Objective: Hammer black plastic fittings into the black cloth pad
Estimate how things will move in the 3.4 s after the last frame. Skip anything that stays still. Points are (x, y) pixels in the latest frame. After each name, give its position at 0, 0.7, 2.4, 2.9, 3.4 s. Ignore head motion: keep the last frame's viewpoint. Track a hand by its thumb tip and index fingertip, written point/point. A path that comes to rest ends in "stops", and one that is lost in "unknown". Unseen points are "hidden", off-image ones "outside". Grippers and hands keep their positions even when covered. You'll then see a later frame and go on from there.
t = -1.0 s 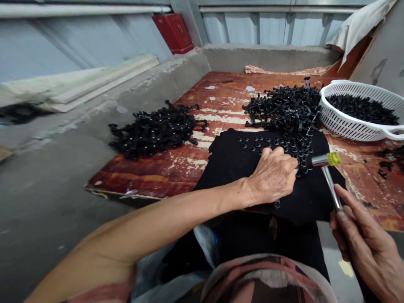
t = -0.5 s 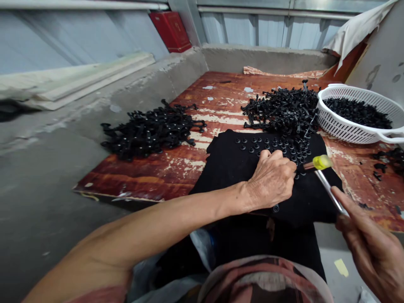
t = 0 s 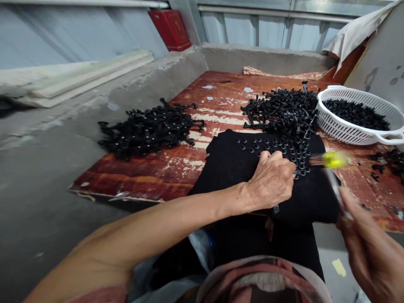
small mallet with yellow tip: (338, 194) (329, 194) hidden hidden hidden
handful of black plastic fittings: hidden hidden hidden (248, 104) (250, 114)
left hand: (292, 176)/(286, 181) (290, 175)/(283, 181) (248, 128)/(253, 128) (248, 113)/(249, 109) (258, 105)/(250, 103)
right hand: (341, 225)/(341, 193) (337, 220)/(332, 189) unknown

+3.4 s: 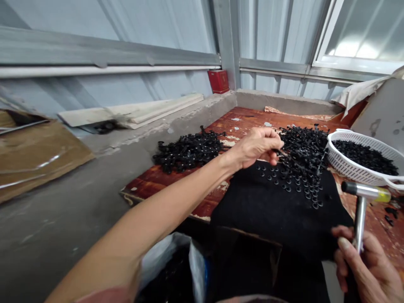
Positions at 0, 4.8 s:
handful of black plastic fittings: (276, 151) (252, 160)
left hand: (283, 146)/(278, 145) (253, 159)/(244, 166)

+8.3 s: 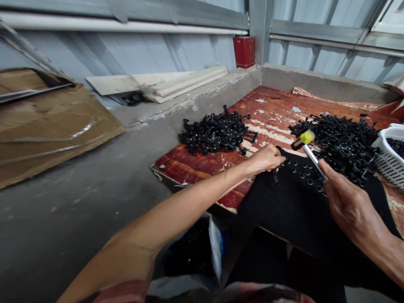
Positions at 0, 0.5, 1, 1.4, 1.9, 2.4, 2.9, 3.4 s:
small mallet with yellow tip: (318, 165) (314, 167) (315, 169) (302, 163) (316, 155) (320, 157) (312, 159) (351, 198)
handful of black plastic fittings: (277, 171) (276, 171) (273, 173) (295, 193) (300, 176) (293, 167) (289, 167) (282, 168)
left hand: (283, 160)/(278, 167) (284, 160)/(276, 167) (282, 160)/(277, 167) (298, 192)/(289, 200) (295, 158)/(291, 137) (291, 165)/(283, 147) (298, 180)/(290, 176) (291, 166)/(283, 166)
right hand: (326, 185)/(316, 161) (324, 187)/(314, 164) (321, 185)/(314, 168) (303, 180)/(306, 184) (306, 169)/(311, 168) (306, 168)/(311, 168) (301, 170)/(304, 170) (336, 208)/(337, 208)

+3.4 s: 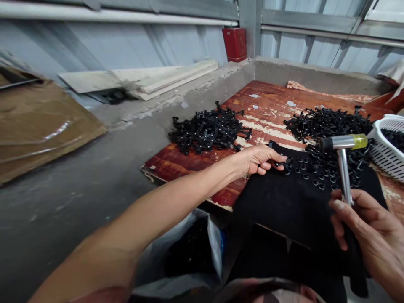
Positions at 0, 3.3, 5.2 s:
small mallet with yellow tip: (346, 189) (314, 173) (383, 213)
left hand: (287, 161)/(279, 161) (282, 165)/(280, 165) (311, 159)/(308, 154)
right hand: (331, 201)/(333, 201) (324, 200)/(317, 173) (373, 223)/(362, 221)

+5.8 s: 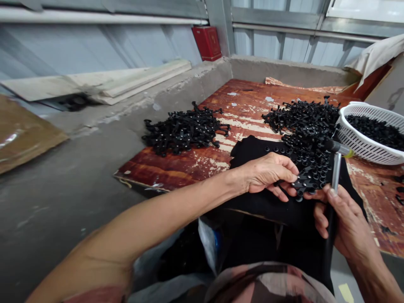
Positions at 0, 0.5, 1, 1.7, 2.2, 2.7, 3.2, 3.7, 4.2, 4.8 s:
small mallet with yellow tip: (335, 185) (336, 187) (347, 195) (330, 190) (335, 190) (335, 188) (335, 188) (335, 188) (296, 154) (282, 151)
handful of black plastic fittings: (302, 185) (304, 194) (306, 189) (296, 196) (257, 153) stops
left hand: (298, 183)/(297, 177) (300, 194)/(301, 191) (299, 181)/(291, 179) (289, 186)/(287, 191) (258, 149)/(256, 154) (259, 150)/(253, 156) (260, 150)/(253, 156) stops
right hand: (327, 189)/(322, 196) (326, 193)/(326, 194) (329, 196)/(335, 197) (315, 198)/(315, 199) (318, 199)/(319, 198) (318, 198)/(319, 198) (319, 197)/(319, 198) (318, 196)/(320, 197) (302, 171)/(297, 153) (297, 170)/(288, 147)

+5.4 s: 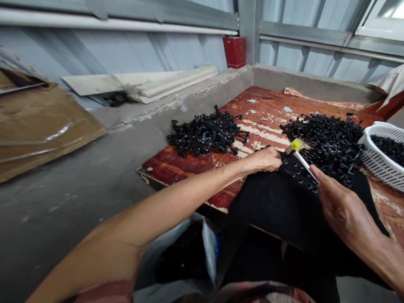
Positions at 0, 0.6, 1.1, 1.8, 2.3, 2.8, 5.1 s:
small mallet with yellow tip: (308, 168) (353, 212) (353, 211) (353, 213) (339, 209) hidden (371, 211)
left hand: (278, 166)/(274, 169) (286, 167)/(282, 169) (283, 167)/(280, 171) (282, 167)/(279, 171) (282, 168)/(278, 171) (282, 169)/(278, 171) (309, 163)/(315, 162)
right hand: (318, 192)/(314, 169) (360, 232)/(354, 208) (357, 231)/(353, 207) (357, 235)/(354, 208) (344, 229)/(339, 203) unknown

